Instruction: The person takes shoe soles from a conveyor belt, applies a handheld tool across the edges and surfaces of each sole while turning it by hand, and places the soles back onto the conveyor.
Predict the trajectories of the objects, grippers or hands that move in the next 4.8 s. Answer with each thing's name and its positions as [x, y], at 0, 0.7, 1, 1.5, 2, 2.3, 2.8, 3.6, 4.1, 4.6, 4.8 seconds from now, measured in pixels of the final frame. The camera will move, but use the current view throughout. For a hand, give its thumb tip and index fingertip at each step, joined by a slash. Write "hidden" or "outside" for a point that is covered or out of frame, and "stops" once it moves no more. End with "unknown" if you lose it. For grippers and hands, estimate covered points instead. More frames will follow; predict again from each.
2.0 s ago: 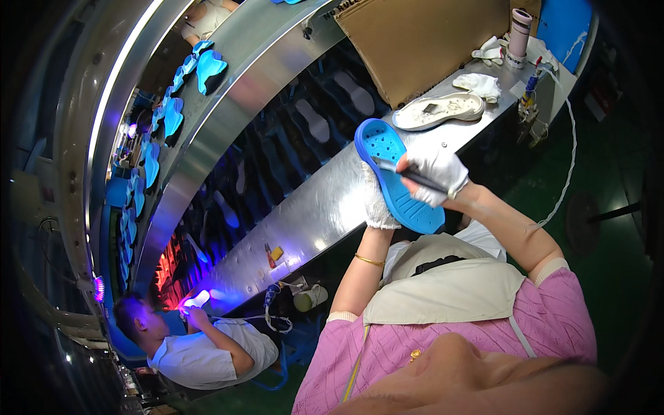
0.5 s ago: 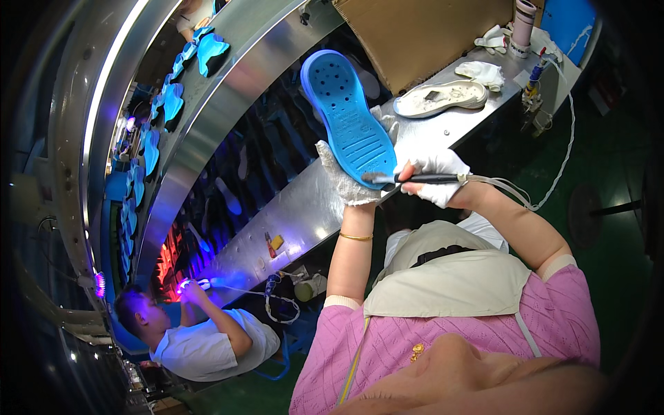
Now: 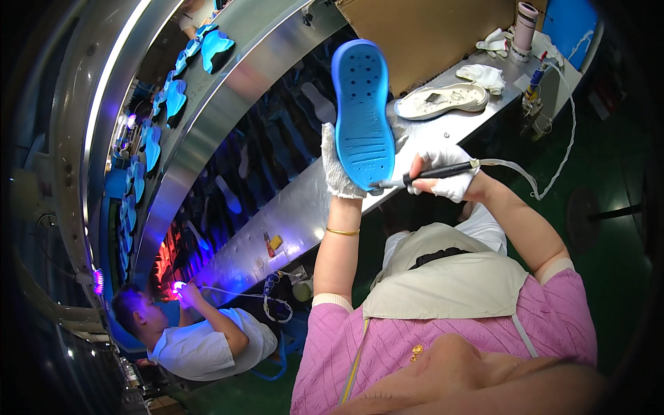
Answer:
black-handled brush with hose: [425, 174] [428, 157] [438, 155] [465, 112] [436, 167] [460, 70] [494, 70] [460, 125] [462, 131] [452, 144] [449, 154]
blue shoe sole: [363, 116] [407, 142] [410, 145] [404, 153] [390, 146] [391, 157] [379, 142] outside stops
blue shoe sole: [216, 49] [216, 49] [216, 49] [216, 49] [216, 49] [216, 49] [216, 49] [219, 28] [179, 60] [346, 253] [361, 245]
left hand: [323, 127]/[364, 110] [381, 118]/[402, 130] [386, 125]/[410, 134] [370, 141]/[416, 146] [352, 148]/[392, 141] [352, 158]/[407, 154] [339, 138]/[395, 130] [246, 21]/[231, 13] [171, 88]/[171, 80] [319, 161]/[352, 175] [326, 192]/[389, 171]
right hand: [415, 190]/[414, 179] [423, 176]/[418, 170] [427, 177]/[426, 168] [446, 117]/[447, 111] [422, 176]/[421, 168] [473, 80]/[465, 64] [506, 80]/[502, 65] [456, 131]/[459, 120] [450, 137]/[454, 127] [444, 147]/[445, 133] [438, 158]/[440, 145]

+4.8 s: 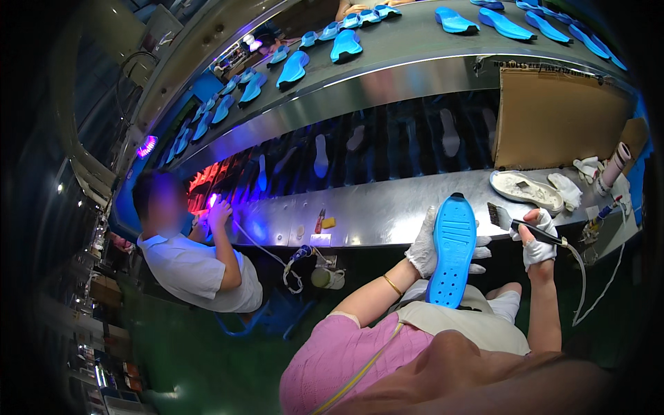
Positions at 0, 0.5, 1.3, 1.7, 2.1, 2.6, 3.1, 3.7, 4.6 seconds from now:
black-handled brush with hose: [527, 228] [496, 212] [480, 257] [501, 246] [497, 236] [494, 238] [494, 239] [497, 231] [513, 213]
blue shoe sole: [452, 251] [473, 241] [458, 245] [466, 220] [450, 183] [447, 169] [484, 193] [469, 194] [471, 226]
left hand: [426, 203]/[478, 217] [438, 206]/[468, 200] [434, 204]/[473, 211] [444, 206]/[482, 214] [422, 183]/[472, 178] [411, 179]/[467, 159] [480, 178]/[492, 185] [479, 170]/[479, 184] [450, 202]/[481, 206]
right hand: [519, 227]/[525, 219] [485, 214]/[491, 208] [470, 260]/[475, 250] [489, 246]/[491, 242] [480, 241]/[484, 234] [485, 241]/[487, 236] [482, 250]/[484, 241] [485, 238]/[487, 234] [499, 212]/[506, 207]

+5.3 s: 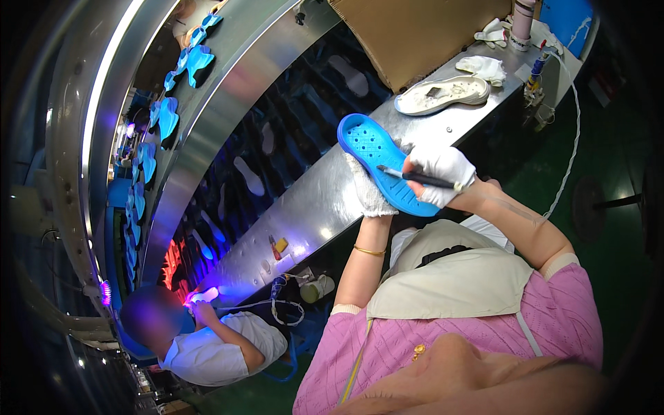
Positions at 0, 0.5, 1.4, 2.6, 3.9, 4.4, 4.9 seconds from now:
black-handled brush with hose: [419, 178] [431, 146] [416, 190] [426, 178] [422, 184] [409, 199] [437, 128]
blue shoe sole: [387, 166] [380, 144] [348, 131] [401, 143] [390, 148] [379, 142] [373, 145]
left hand: [343, 158]/[372, 139] [343, 169]/[374, 140] [314, 163]/[347, 128] [364, 130]/[388, 135] [356, 148]/[398, 142] [346, 156]/[381, 142] [340, 161]/[377, 142]
right hand: [414, 185]/[409, 175] [415, 158]/[417, 151] [406, 199]/[405, 192] [417, 198]/[413, 191] [419, 182]/[419, 179] [393, 202]/[397, 194] [421, 139]/[422, 133]

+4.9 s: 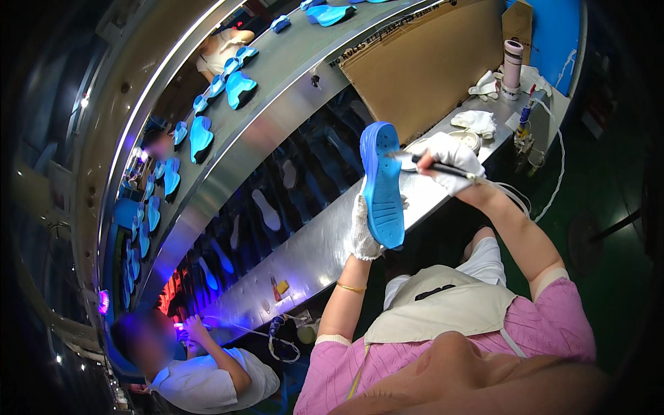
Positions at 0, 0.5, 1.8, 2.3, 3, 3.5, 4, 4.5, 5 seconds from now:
black-handled brush with hose: [436, 166] [460, 166] [439, 178] [449, 181] [469, 177] [442, 188] [441, 188] [454, 198] [400, 222]
blue shoe sole: [383, 186] [327, 109] [281, 45] [281, 45] [241, 77] [234, 93] stops
blue shoe sole: [240, 88] [240, 88] [190, 146] [194, 147] [194, 147] [196, 141] [179, 158] [380, 272] [383, 263]
blue shoe sole: [200, 137] [200, 137] [172, 173] [180, 167] stops
left hand: [356, 195]/[387, 183] [284, 112]/[335, 92] [198, 162]/[192, 157] [281, 61]/[259, 47] [258, 79]/[272, 70] [209, 150]/[200, 148] [165, 170]/[167, 166] [336, 224]/[369, 218] [337, 250]/[370, 225]
right hand: [423, 175]/[424, 170] [444, 176]/[447, 170] [428, 191]/[433, 182] [435, 193]/[438, 181] [457, 188]/[459, 176] [432, 198]/[433, 185] [432, 197]/[432, 186] [443, 201]/[445, 190] [390, 229]/[393, 220]

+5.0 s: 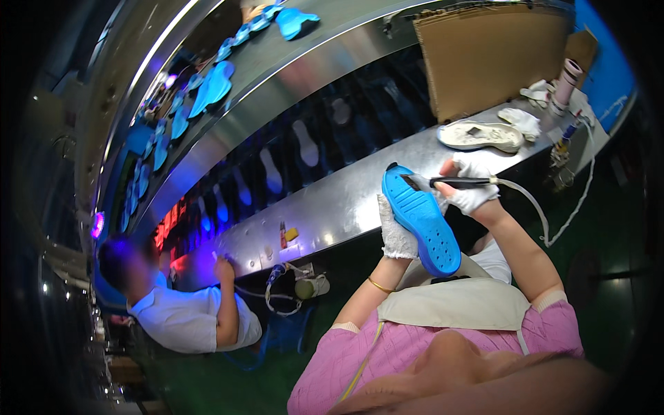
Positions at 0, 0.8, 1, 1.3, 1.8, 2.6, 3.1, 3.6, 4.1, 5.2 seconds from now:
black-handled brush with hose: [450, 182] [449, 202] [444, 222] [460, 218] [456, 202] [455, 197] [453, 202] [464, 176] [471, 174] [452, 202]
blue shoe sole: [421, 220] [425, 216] [422, 219] [432, 208] [393, 170] [399, 146] [430, 161] [427, 164] [401, 179] [423, 190]
left hand: [376, 196]/[415, 180] [380, 187]/[420, 174] [380, 188]/[425, 179] [408, 200]/[441, 202] [365, 176]/[410, 151] [368, 165]/[417, 135] [426, 140]/[432, 146] [424, 137]/[430, 146] [365, 145]/[408, 148] [386, 170]/[417, 160]
right hand: [439, 187]/[444, 178] [434, 211]/[435, 202] [435, 225]/[438, 217] [451, 222]/[454, 217] [440, 212]/[441, 205] [446, 209]/[447, 201] [446, 214]/[444, 208] [454, 194]/[456, 191] [460, 181]/[464, 170] [443, 211]/[444, 202]

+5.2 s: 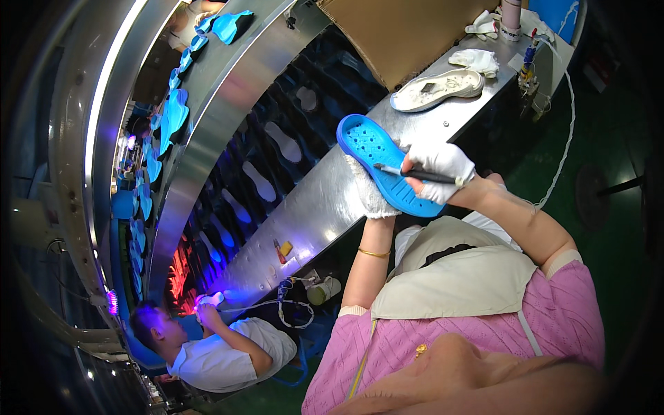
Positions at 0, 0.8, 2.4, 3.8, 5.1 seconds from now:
black-handled brush with hose: [417, 174] [432, 146] [420, 180] [456, 89] [463, 141]
blue shoe sole: [389, 167] [377, 136] [387, 122] [405, 147] [296, 115]
left hand: [345, 160]/[374, 138] [341, 155]/[369, 130] [347, 117]/[389, 114] [367, 141]/[419, 139] [251, 131]/[306, 94]
right hand: [411, 186]/[408, 178] [415, 155]/[416, 150] [418, 194]/[415, 187] [437, 96]/[441, 94] [444, 149]/[449, 145]

